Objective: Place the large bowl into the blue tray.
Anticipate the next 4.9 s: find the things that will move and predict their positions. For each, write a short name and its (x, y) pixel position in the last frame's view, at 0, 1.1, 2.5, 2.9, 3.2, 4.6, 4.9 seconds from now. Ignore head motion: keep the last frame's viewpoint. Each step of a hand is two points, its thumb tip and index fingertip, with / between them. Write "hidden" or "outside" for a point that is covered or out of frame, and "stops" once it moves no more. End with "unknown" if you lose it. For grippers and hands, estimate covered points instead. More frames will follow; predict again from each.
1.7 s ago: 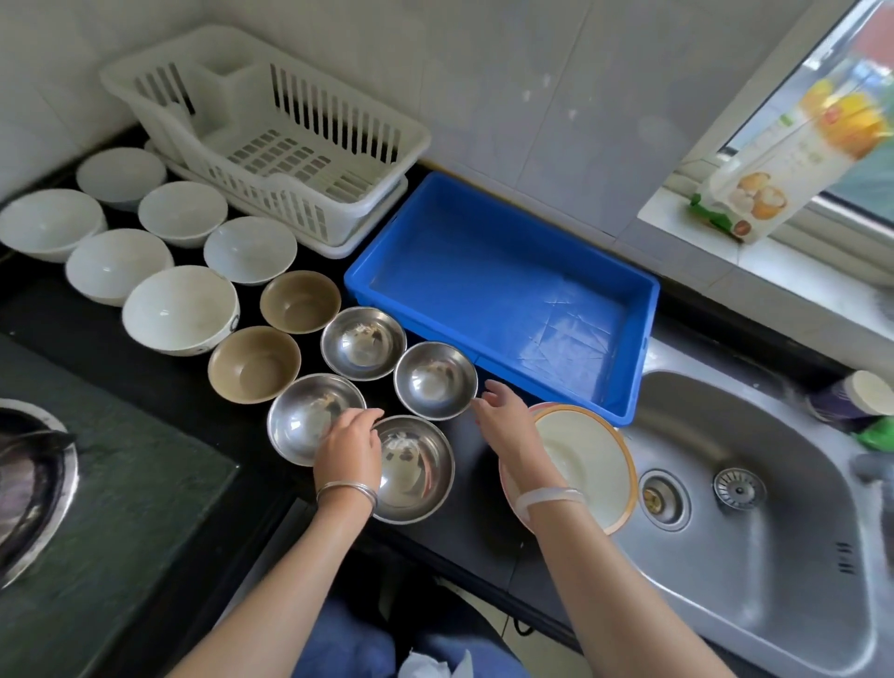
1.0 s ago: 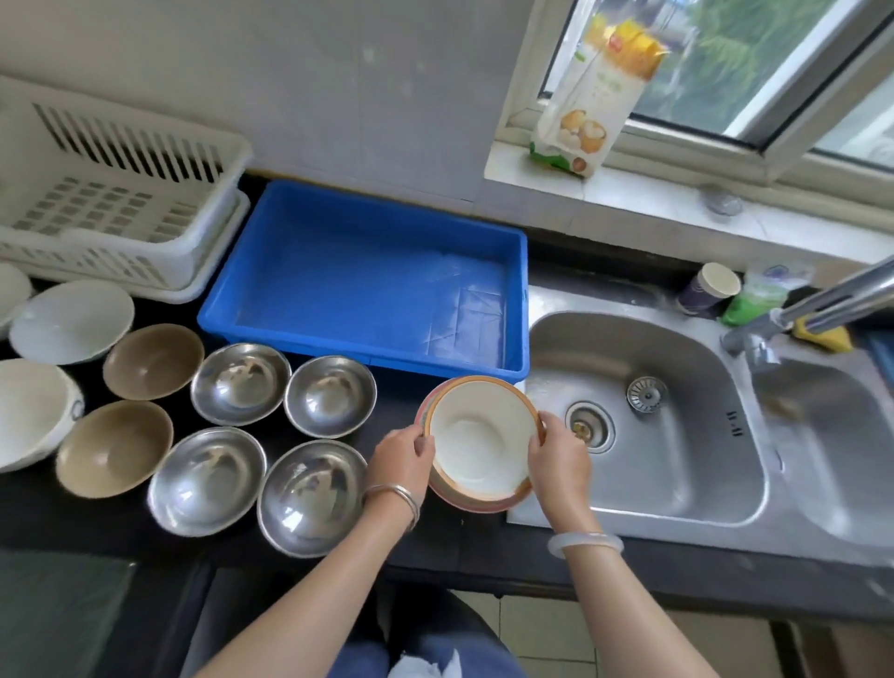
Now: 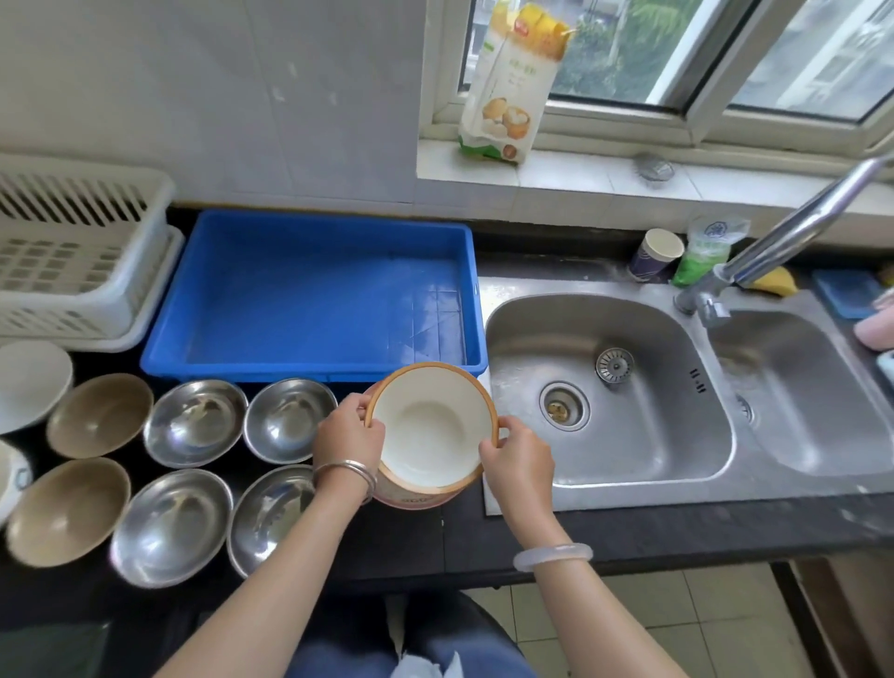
white bowl with orange rim: (430, 426) (546, 472) (551, 451) stops
large pink-rimmed elephant bowl: (411, 499) (411, 499) (414, 439) (407, 434) (393, 430) (265, 289) (253, 281)
left hand: (369, 419)/(374, 404) (497, 455)/(495, 443) (364, 449)/(362, 417) (344, 438)/(361, 418) (330, 432)/(344, 414) (232, 316)/(229, 309) (233, 319)/(235, 310)
right hand: (492, 439)/(490, 422) (602, 491)/(597, 484) (473, 401)/(476, 412) (471, 405)/(469, 406) (467, 401)/(463, 407) (330, 306)/(338, 293) (313, 306)/(325, 291)

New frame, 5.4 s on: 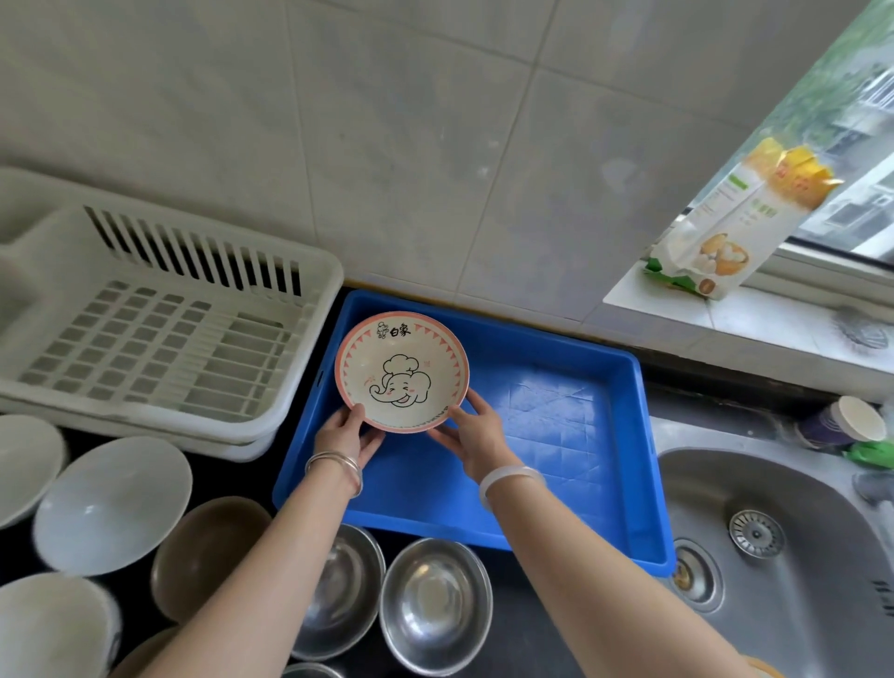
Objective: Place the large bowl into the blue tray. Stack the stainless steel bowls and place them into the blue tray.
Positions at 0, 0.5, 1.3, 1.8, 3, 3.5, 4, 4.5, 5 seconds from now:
white bowl with orange rim: (763, 668) (763, 668) (763, 668) outside (414, 359) stops
large pink-rimmed elephant bowl: (402, 372) (405, 372) (416, 421) stops
left hand: (364, 405)/(363, 397) (374, 419)/(365, 395) outside/(688, 657) outside/(688, 663) (363, 377)/(364, 356) (355, 375)/(355, 353) (359, 382)/(345, 362) (372, 576)/(368, 558) outside/(396, 670)
right hand: (442, 407)/(456, 386) (454, 400)/(447, 394) outside outside (472, 363)/(466, 354) (460, 363)/(449, 361) (478, 364)/(461, 366) (517, 540)/(501, 558) (485, 600)/(477, 618)

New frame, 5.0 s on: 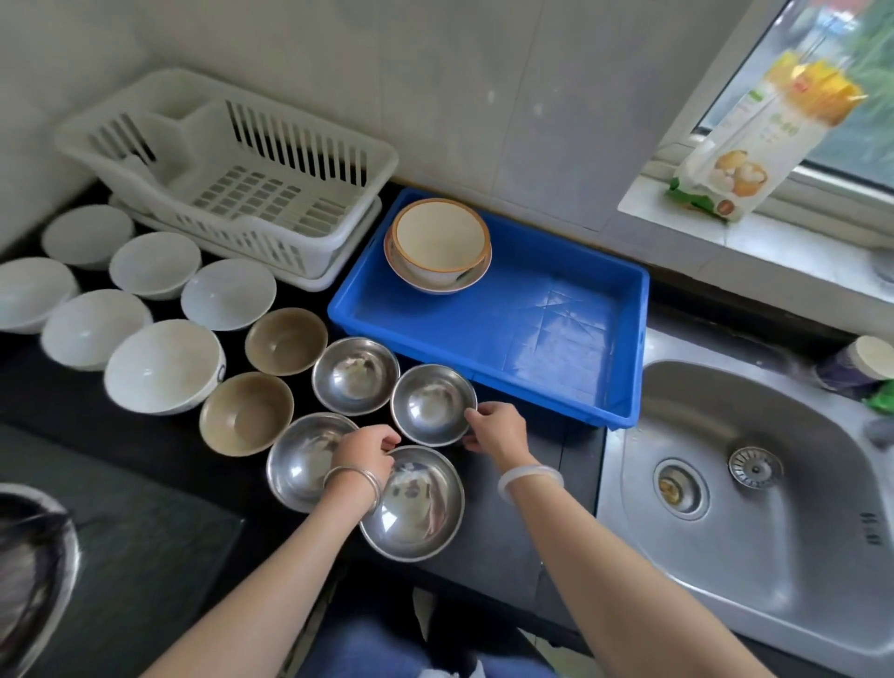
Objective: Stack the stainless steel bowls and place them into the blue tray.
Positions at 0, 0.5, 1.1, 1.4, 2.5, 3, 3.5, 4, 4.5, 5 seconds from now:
small stainless steel bowl: (433, 404) (469, 408) (460, 452) (460, 452) (533, 313) (529, 306) (533, 277) (530, 255) stops
stainless steel bowl: (412, 503) (430, 484) (444, 454) (448, 457) (529, 324) (524, 318) (530, 289) (526, 267) stops
left hand: (383, 453)/(396, 438) (406, 440)/(405, 437) (412, 439)/(417, 425) (414, 447)/(418, 426) (493, 306)/(494, 304) (492, 309)/(494, 307) (498, 294)/(500, 299) (496, 273)/(497, 278) (499, 291)/(494, 292) (429, 347)/(430, 342)
right hand: (471, 415)/(462, 424) (512, 423)/(504, 433) (506, 451)/(503, 458) (497, 449)/(505, 448) (563, 324)/(551, 328) (554, 330)/(545, 329) (554, 308)/(549, 306) (550, 283)/(547, 285) (558, 293)/(551, 290) (486, 346)/(474, 350)

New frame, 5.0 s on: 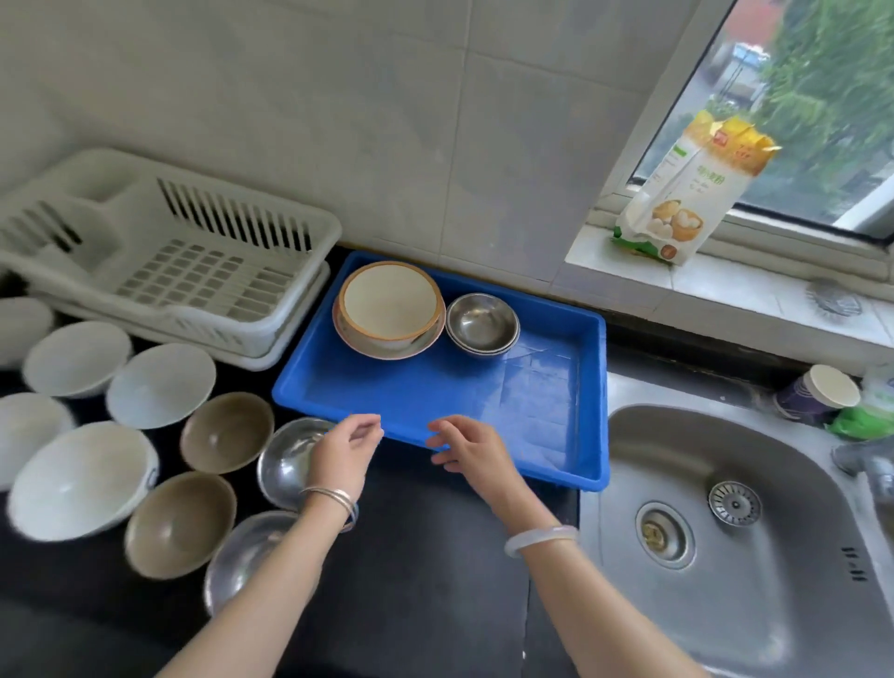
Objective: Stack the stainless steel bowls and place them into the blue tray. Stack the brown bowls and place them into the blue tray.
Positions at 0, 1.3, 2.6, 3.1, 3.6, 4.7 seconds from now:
stainless steel bowl: (293, 461) (300, 528) (380, 414) (485, 326) (483, 312) (479, 318)
stainless steel bowl: (247, 562) (307, 575) (384, 420) (486, 334) (482, 321) (479, 330)
left hand: (378, 430)/(379, 423) (237, 587)/(251, 573) (332, 406)/(334, 399) (445, 323)/(448, 318) (451, 320)/(454, 312) (424, 385)/(424, 371)
right hand: (438, 425)/(424, 432) (351, 519)/(340, 522) (425, 413)/(409, 406) (522, 338)/(509, 333) (519, 329)/(503, 329) (502, 364)/(487, 372)

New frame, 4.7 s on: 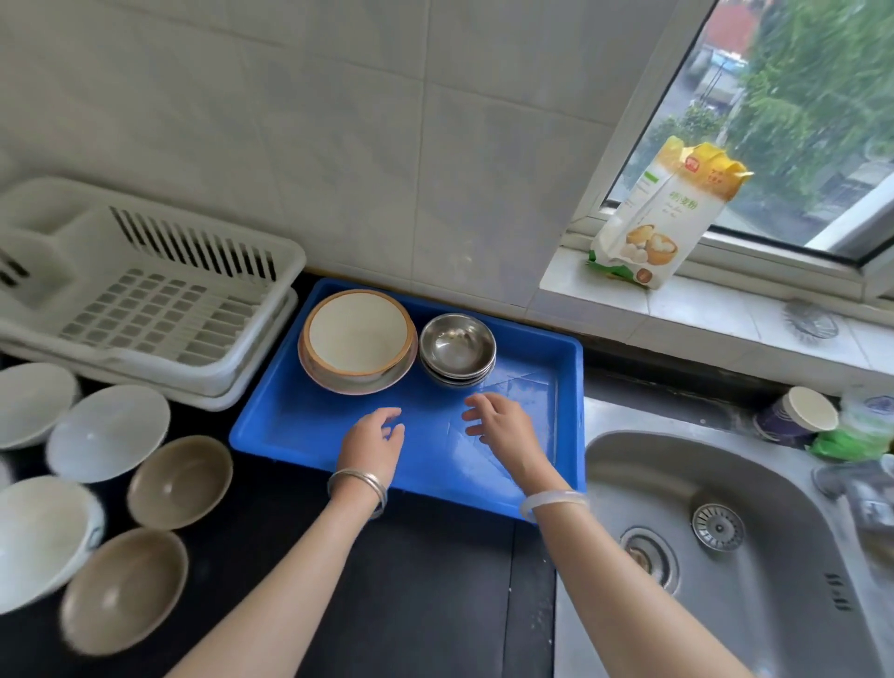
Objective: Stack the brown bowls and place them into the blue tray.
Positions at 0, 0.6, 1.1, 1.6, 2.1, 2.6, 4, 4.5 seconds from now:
brown bowl: (179, 481) (179, 481) (184, 479) (125, 572) (138, 582) (226, 492) (528, 370) (529, 365)
brown bowl: (123, 590) (123, 590) (145, 576) (132, 607) (154, 582) (241, 493) (525, 379) (526, 372)
left hand: (395, 423)/(396, 405) (140, 644)/(121, 641) (103, 645)/(93, 634) (81, 636)/(95, 621) (95, 618)/(102, 602) (181, 506)/(188, 494) (503, 388)/(509, 382) (504, 385)/(509, 381)
right hand: (476, 398)/(461, 407) (247, 502)/(259, 485) (235, 482)/(230, 473) (187, 544)/(179, 534) (188, 557)/(196, 526) (282, 483)/(276, 463) (540, 399)/(541, 387) (543, 390)/(540, 382)

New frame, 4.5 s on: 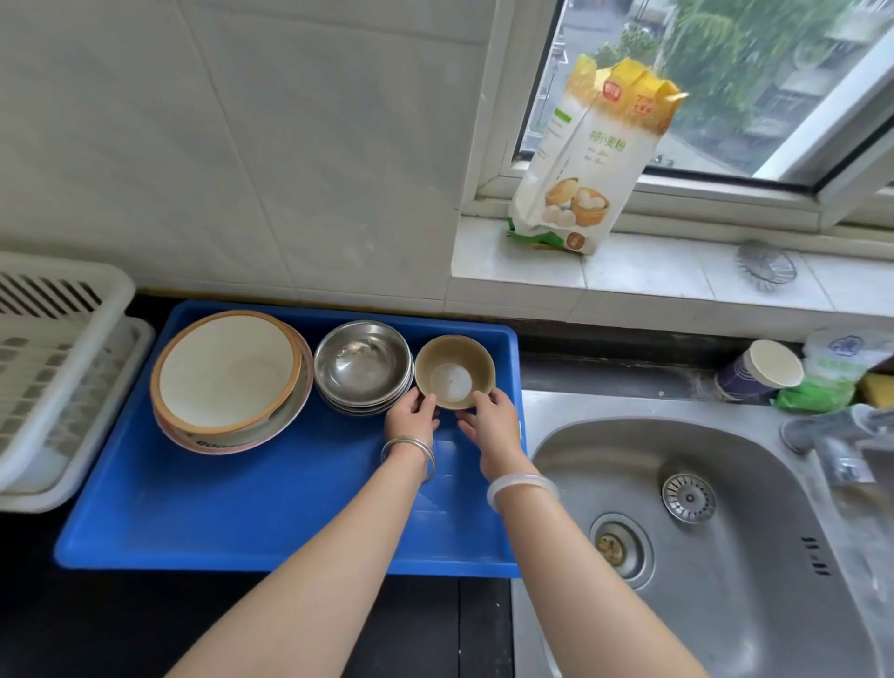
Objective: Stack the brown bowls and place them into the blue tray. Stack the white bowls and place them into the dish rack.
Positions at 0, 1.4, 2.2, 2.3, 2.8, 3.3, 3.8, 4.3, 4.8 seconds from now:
brown bowl: (454, 372) (409, 401) (409, 401) (409, 401) (409, 401) (409, 401) (409, 401) hidden hidden
brown bowl: (454, 379) (408, 409) (408, 409) (408, 409) (408, 409) (408, 409) (408, 409) hidden hidden
left hand: (430, 399)/(437, 390) outside outside outside outside outside outside outside outside
right hand: (477, 397)/(473, 386) outside outside outside outside outside outside outside outside

